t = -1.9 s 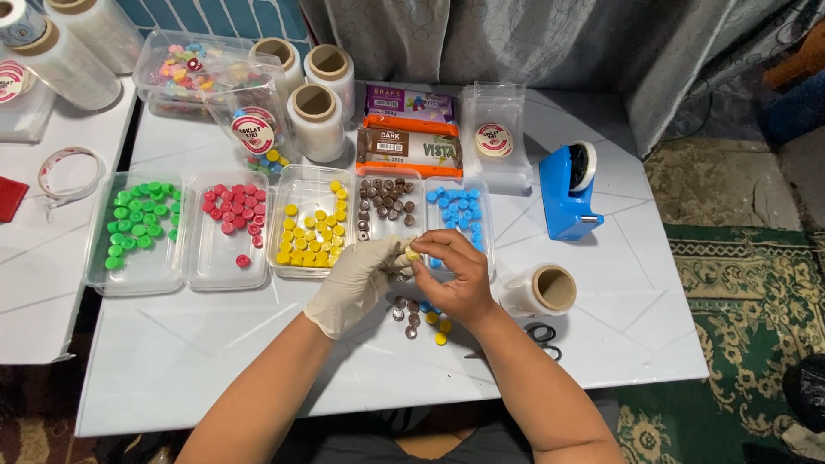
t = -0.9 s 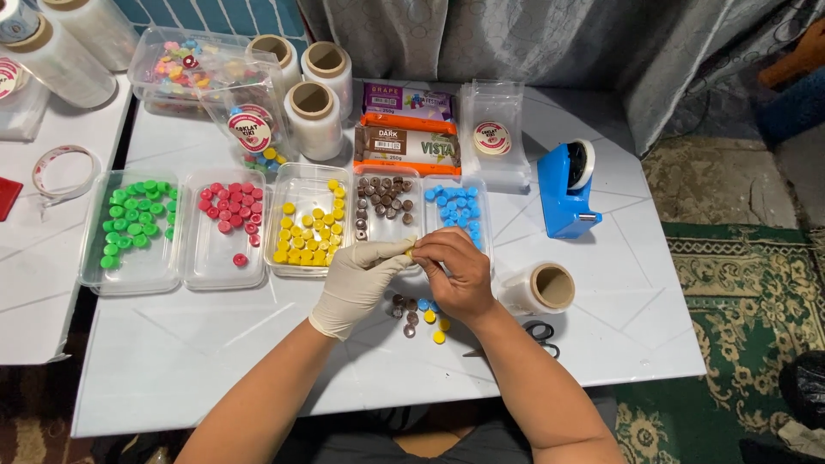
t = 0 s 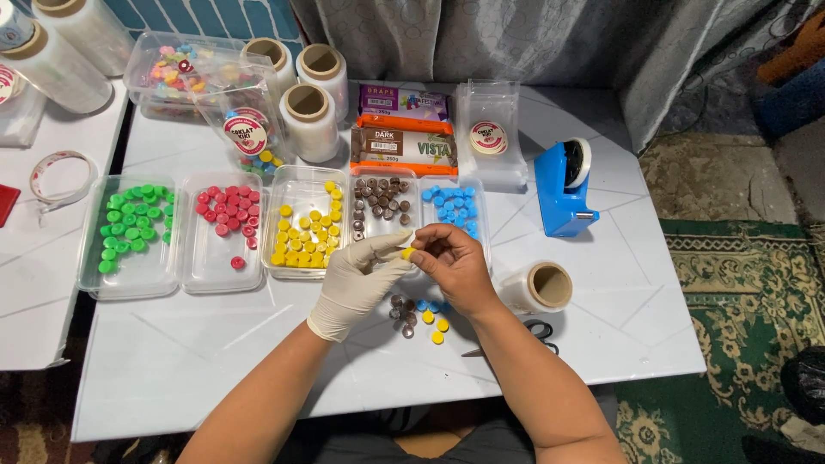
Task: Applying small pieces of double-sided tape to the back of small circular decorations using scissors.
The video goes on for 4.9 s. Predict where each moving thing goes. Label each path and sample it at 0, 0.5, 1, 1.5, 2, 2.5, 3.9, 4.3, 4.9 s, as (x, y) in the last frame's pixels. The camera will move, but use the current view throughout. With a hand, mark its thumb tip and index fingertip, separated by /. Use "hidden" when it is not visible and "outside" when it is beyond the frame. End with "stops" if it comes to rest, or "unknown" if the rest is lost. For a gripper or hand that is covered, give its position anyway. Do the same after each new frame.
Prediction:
left hand: (415, 261)/(408, 233) (412, 255)/(404, 234) (398, 255)/(392, 233) (396, 251)/(391, 232) (401, 249)/(392, 228) (400, 250)/(392, 229) (399, 255)/(399, 234) (401, 256)/(394, 232) (402, 256)/(404, 246)
right hand: (412, 254)/(418, 234) (407, 257)/(413, 240) (405, 255)/(404, 242) (484, 285)/(490, 277) (592, 198)/(579, 204) (598, 216)/(590, 220) (709, 215)/(697, 209) (417, 254)/(421, 213) (416, 264)/(414, 260)

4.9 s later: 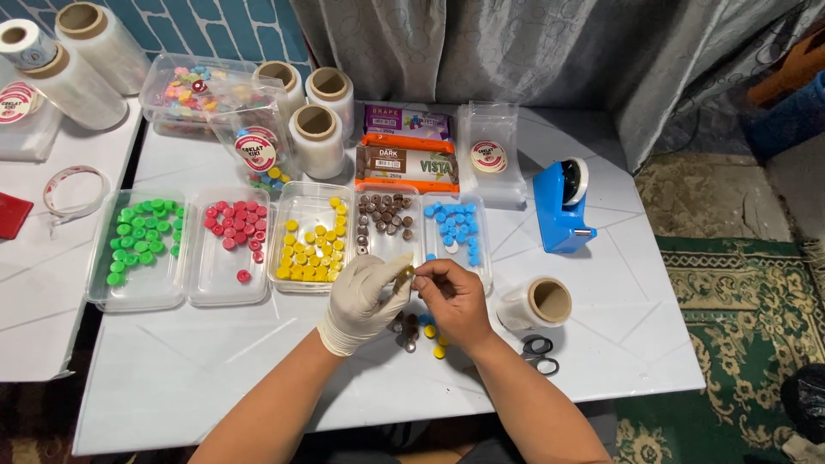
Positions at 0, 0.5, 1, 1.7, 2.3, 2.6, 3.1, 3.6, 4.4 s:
small round yellow decoration: (409, 271) (411, 273) (413, 266) (415, 268) (417, 269) (416, 268) (416, 266) (415, 270) (432, 259)
right hand: (418, 278)/(416, 274) (420, 276)/(416, 272) (421, 275)/(416, 263) (420, 275)/(417, 261) (422, 272)/(421, 259) (421, 275)/(420, 262) (422, 270)/(419, 258) (421, 271)/(418, 254) (437, 265)/(426, 248)

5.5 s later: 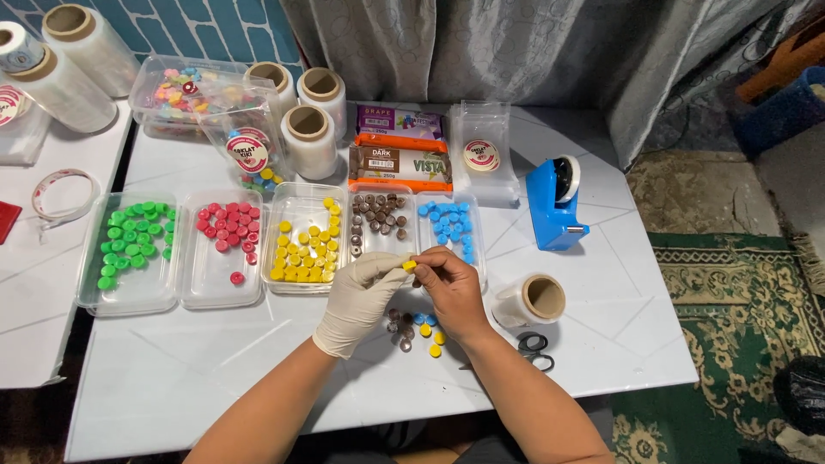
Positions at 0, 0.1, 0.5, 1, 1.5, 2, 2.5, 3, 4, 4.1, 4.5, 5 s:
left hand: (408, 269)/(404, 255) (408, 268)/(408, 257) (409, 270)/(406, 259) (406, 270)/(405, 257) (409, 275)/(404, 260) (411, 270)/(414, 265) (408, 270)/(407, 274) (416, 275)/(414, 274) (395, 257)/(396, 249) (386, 251)/(392, 247) (397, 261)/(397, 252) (410, 278)/(403, 266)
right hand: (419, 264)/(413, 259) (416, 265)/(413, 261) (416, 269)/(413, 259) (423, 269)/(415, 259) (418, 270)/(413, 256) (411, 278)/(410, 259) (403, 284)/(401, 261) (403, 287)/(412, 272) (422, 271)/(421, 262) (425, 270)/(426, 252) (428, 269)/(419, 258) (416, 275)/(410, 263)

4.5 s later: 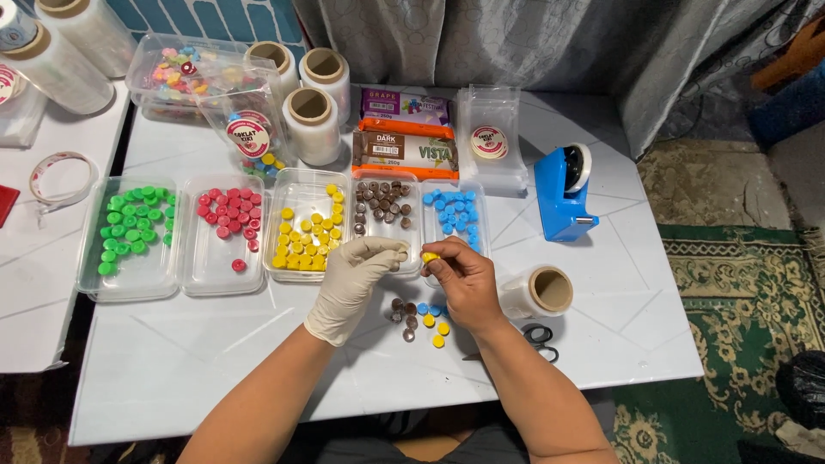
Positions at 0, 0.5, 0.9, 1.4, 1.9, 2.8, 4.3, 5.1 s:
small round yellow decoration: (429, 258) (418, 263) (415, 263) (423, 257) (435, 261) (420, 271) (419, 272) (406, 302)
left hand: (402, 250)/(402, 242) (415, 268)/(408, 256) (417, 271)/(410, 259) (425, 279)/(410, 257) (419, 265)/(406, 252) (421, 276)/(412, 264) (416, 273)/(402, 262) (396, 261)/(390, 261)
right hand: (433, 259)/(424, 248) (421, 265)/(415, 253) (421, 263)/(410, 247) (427, 260)/(420, 247) (428, 264)/(429, 256) (419, 273)/(420, 259) (425, 269)/(418, 260) (411, 301)/(405, 299)

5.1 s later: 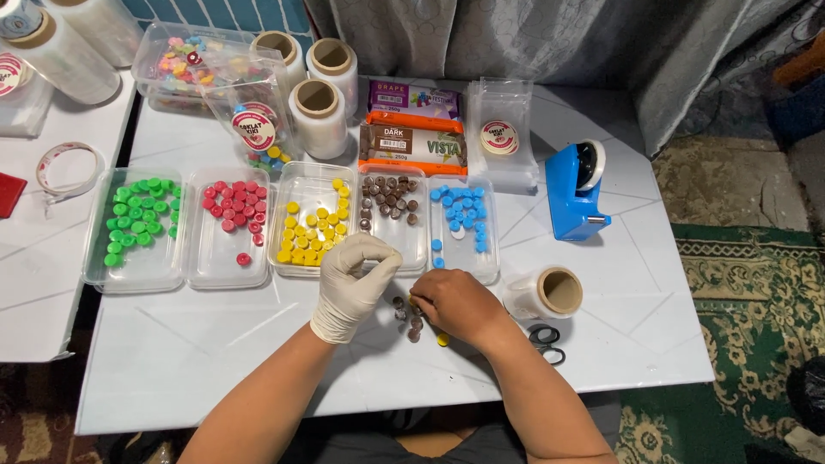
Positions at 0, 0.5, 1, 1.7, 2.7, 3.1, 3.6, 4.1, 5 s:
left hand: (403, 258)/(397, 257) (317, 228)/(318, 271) (320, 231)/(334, 252) (459, 318)/(447, 303) (519, 298)/(507, 305) (501, 299)/(495, 306) (495, 314)/(484, 312) (494, 317)/(481, 313) (495, 310)/(496, 303)
right hand: (418, 298)/(411, 296) (438, 279)/(434, 276) (527, 323)/(524, 316) (530, 324)/(566, 264) (516, 315)/(566, 270) (514, 315)/(562, 269) (520, 313)/(574, 272) (520, 309)/(584, 275) (502, 309)/(507, 310)

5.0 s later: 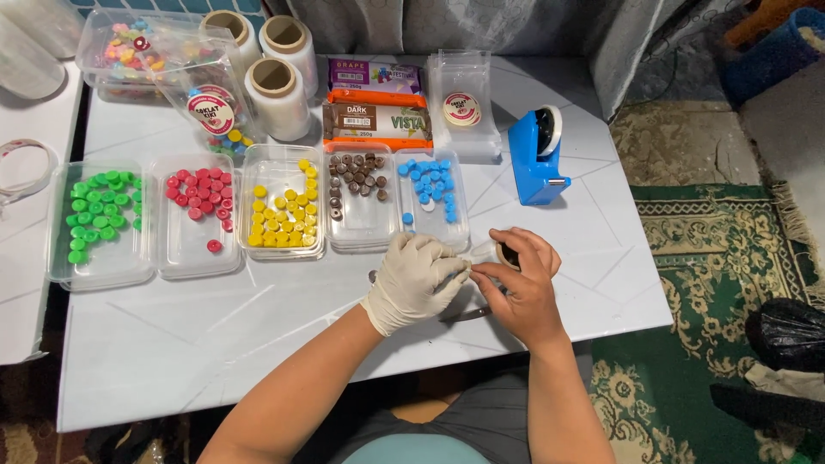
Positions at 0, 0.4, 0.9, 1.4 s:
right hand: (468, 270)/(474, 271) (473, 263)/(476, 264) (471, 262)/(475, 263) (488, 270)/(499, 236)

